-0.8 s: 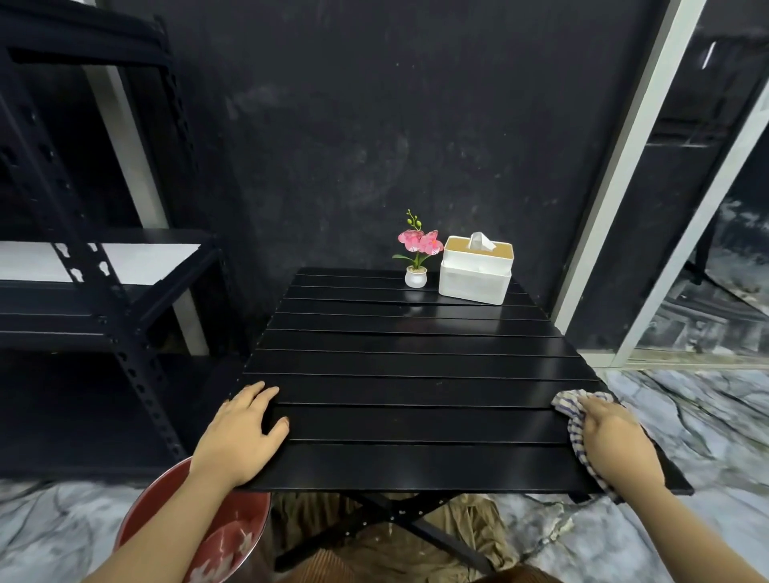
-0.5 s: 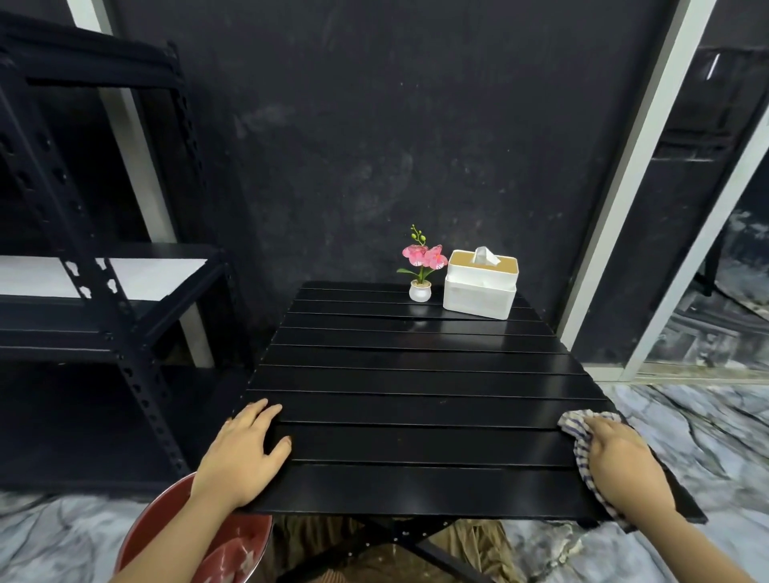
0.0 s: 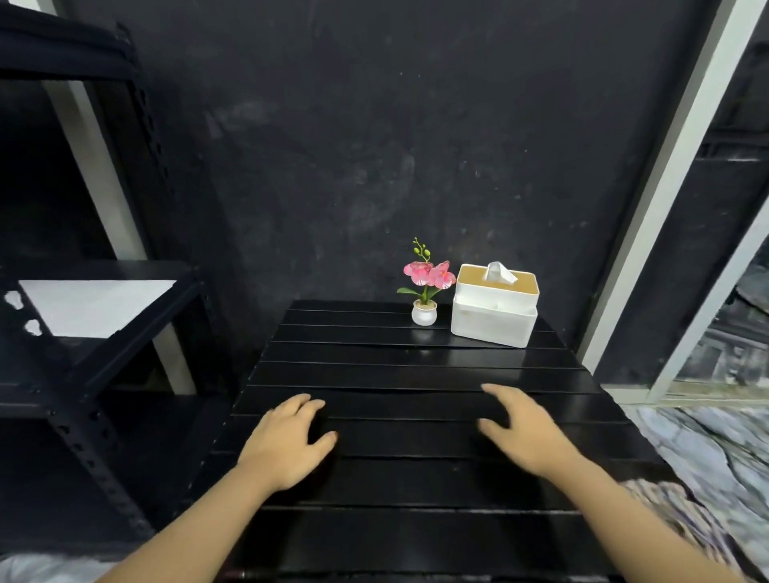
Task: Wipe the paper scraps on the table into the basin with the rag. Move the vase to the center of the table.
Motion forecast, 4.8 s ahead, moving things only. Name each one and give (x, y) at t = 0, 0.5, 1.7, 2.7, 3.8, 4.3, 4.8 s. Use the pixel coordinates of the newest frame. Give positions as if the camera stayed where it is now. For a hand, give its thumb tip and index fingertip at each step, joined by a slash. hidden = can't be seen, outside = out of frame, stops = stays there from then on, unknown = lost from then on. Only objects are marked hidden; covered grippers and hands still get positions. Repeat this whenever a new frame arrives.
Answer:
small white vase with pink orchid: (424, 298) (424, 298) (426, 294) (385, 335) (384, 347) stops
left hand: (337, 427)/(323, 392) (394, 389)/(381, 358) (437, 310)/(416, 309) (395, 354)/(381, 344) (398, 364)/(378, 358) (396, 368)/(374, 356) (394, 369)/(371, 356)
right hand: (478, 419)/(482, 381) (420, 388)/(438, 356) stops

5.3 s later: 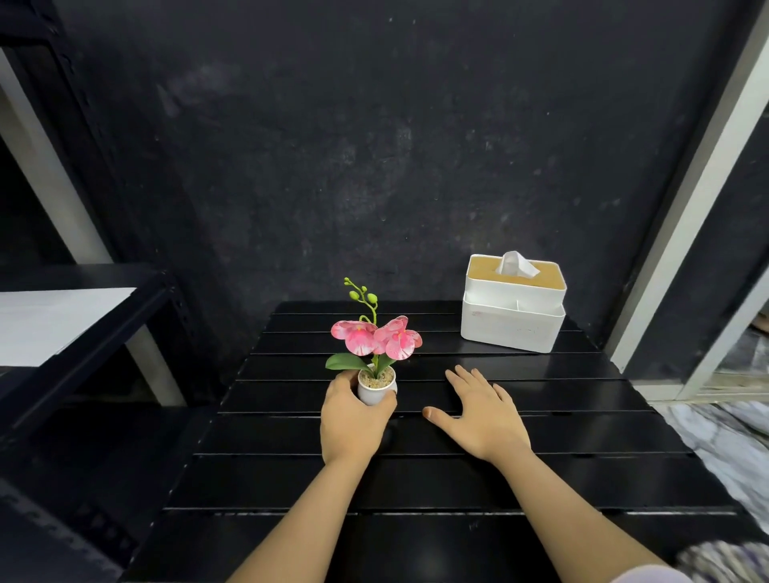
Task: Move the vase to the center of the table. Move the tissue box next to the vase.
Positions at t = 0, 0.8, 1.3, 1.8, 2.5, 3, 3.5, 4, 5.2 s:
white tissue box with wooden lid: (513, 304) (513, 304) (513, 304) (515, 305) (510, 323) (514, 343) (518, 374) (511, 367) (493, 351)
left hand: (394, 390)/(366, 374) (506, 370)/(481, 324) (503, 313)/(463, 270) (503, 316)/(473, 275) (499, 335)/(463, 289) (502, 362)/(465, 306) (494, 403)/(462, 333) (483, 390)/(456, 335) (469, 372)/(437, 325)
right hand: (425, 405)/(445, 366) (550, 355)/(564, 316) (535, 325)/(563, 283) (537, 327)/(565, 286) (531, 344)/(560, 302) (537, 371)/(571, 322) (550, 416)/(585, 351) (542, 402)/(567, 339) (527, 380)/(547, 322)

